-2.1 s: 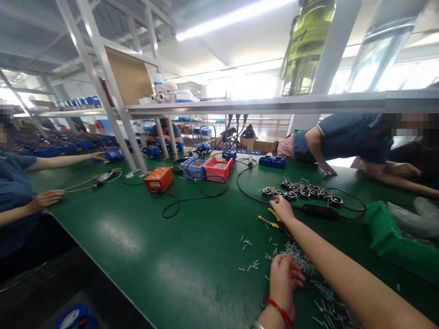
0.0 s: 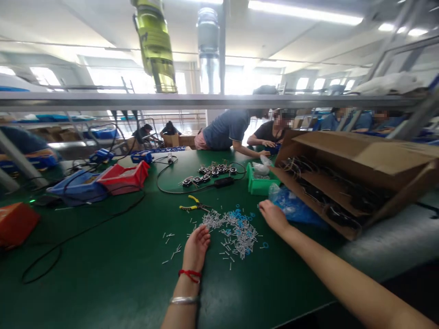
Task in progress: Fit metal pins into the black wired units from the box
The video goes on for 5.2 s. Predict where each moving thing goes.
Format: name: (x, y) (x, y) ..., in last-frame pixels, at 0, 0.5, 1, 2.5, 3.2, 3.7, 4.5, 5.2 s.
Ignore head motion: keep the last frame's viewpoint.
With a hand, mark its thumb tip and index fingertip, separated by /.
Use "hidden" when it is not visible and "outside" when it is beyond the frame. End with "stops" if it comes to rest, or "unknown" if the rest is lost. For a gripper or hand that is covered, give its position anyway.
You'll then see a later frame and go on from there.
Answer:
black wired unit: hidden hidden hidden (223, 236) (220, 234) (218, 235) (218, 236) (215, 230)
left hand: (202, 230)/(205, 227) (204, 229)/(207, 225) (206, 228)/(210, 226) (222, 233)/(223, 227) (223, 233)/(222, 228) (222, 234)/(221, 227) (218, 229)/(220, 227) (221, 234)/(220, 227)
right hand: (264, 209)/(261, 209) (297, 192)/(294, 190) unknown

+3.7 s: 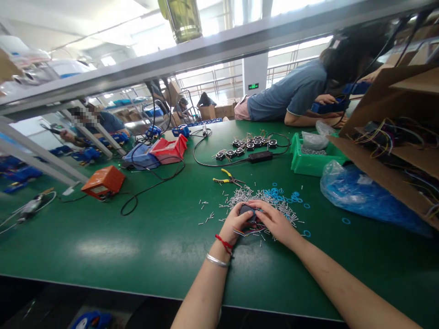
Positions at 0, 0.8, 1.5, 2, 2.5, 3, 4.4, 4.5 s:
black wired unit: (248, 213) (247, 214) (245, 207) (237, 202) (249, 212) (252, 216) (252, 210) (252, 210)
left hand: (252, 213)/(252, 205) (247, 207)/(251, 205) (251, 213)/(250, 205) (233, 201)/(239, 198) (243, 206)/(257, 209) (246, 209)/(260, 213) (248, 212)/(250, 204) (248, 212)/(250, 204)
right hand: (258, 215)/(249, 206) (253, 223)/(246, 205) (266, 206)/(260, 202) (268, 222)/(268, 223) (266, 208)/(262, 207) (264, 209)/(260, 211) (265, 207)/(260, 207) (264, 207)/(259, 207)

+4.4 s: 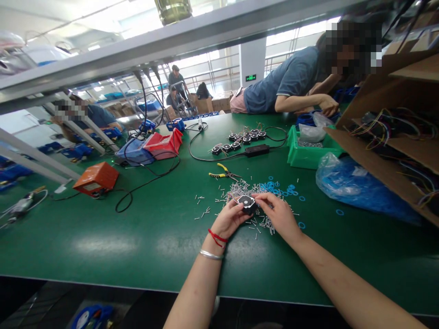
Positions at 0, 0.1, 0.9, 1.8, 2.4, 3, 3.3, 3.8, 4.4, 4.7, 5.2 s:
black wired unit: (247, 204) (247, 204) (235, 197) (241, 198) (238, 202) (246, 220) (247, 217) (227, 192) (221, 150) (221, 152) (222, 155)
left hand: (243, 206)/(245, 198) (243, 206)/(245, 198) (235, 199)/(232, 193) (241, 202)/(236, 193) (235, 199)/(244, 200) (243, 207)/(261, 221) (243, 204)/(257, 215) (221, 192)/(234, 190) (230, 195)/(237, 196) stops
right hand: (259, 201)/(255, 201) (259, 201)/(254, 200) (251, 211)/(250, 213) (251, 209)/(253, 213) (258, 204)/(256, 204) (255, 209)/(250, 208) (256, 208)/(248, 206) (228, 196)/(230, 186) (219, 150)/(225, 148) (222, 154)/(228, 149) (224, 158)/(230, 154)

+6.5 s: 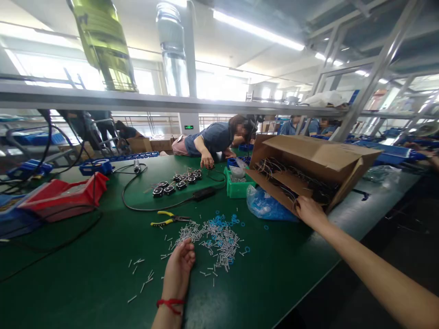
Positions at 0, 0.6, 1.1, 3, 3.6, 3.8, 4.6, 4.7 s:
black wired unit: (298, 203) (297, 205) (289, 216) hidden (179, 262) (170, 256) (115, 315) (117, 321)
left hand: (188, 245)/(190, 240) (181, 250)/(184, 244) (180, 249)/(185, 245) unknown
right hand: (298, 206)/(294, 201) (295, 207)/(292, 201) (284, 219)/(281, 207) unknown

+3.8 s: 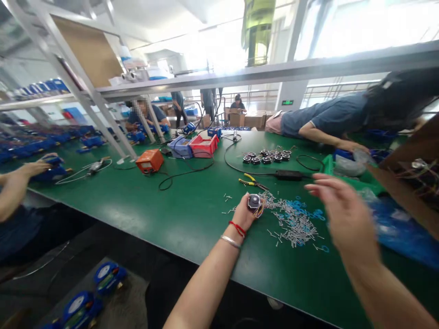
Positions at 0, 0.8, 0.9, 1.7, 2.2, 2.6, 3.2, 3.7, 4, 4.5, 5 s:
black wired unit: (254, 201) (225, 209) (225, 212) (233, 213) (234, 213) (233, 212) (236, 215) (242, 213) (225, 208) (232, 212) (234, 219)
left hand: (249, 194)/(257, 196) (221, 203)/(226, 204) (223, 204)/(227, 205) (232, 211)/(230, 210) (238, 213)/(236, 207) (239, 213)/(236, 206) (234, 208)/(237, 210) (242, 221)/(243, 204) (227, 208)/(228, 206) (228, 211)/(234, 211) (230, 214)/(240, 216)

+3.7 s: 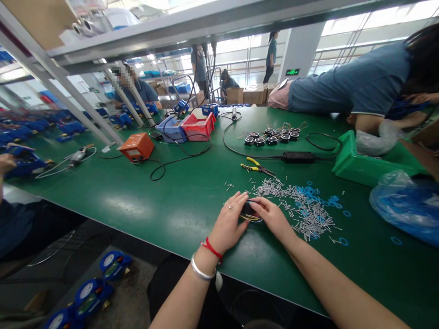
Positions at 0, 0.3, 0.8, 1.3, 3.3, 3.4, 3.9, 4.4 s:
black wired unit: (248, 208) (228, 202) (236, 207) (239, 215) (239, 206) (239, 206) (234, 203) (237, 203)
left hand: (250, 219)/(250, 199) (230, 203)/(230, 200) (231, 206)/(239, 205) (234, 209)/(246, 211) (237, 209)/(239, 202) (237, 209)/(238, 202) (231, 205)/(233, 200) (236, 207)/(236, 199)
right hand: (254, 202)/(250, 202) (255, 205)/(253, 202) (253, 202)/(251, 203) (251, 208)/(247, 207) (251, 203)/(246, 209) (250, 204)/(247, 210) (259, 205)/(258, 206) (247, 210)/(246, 213)

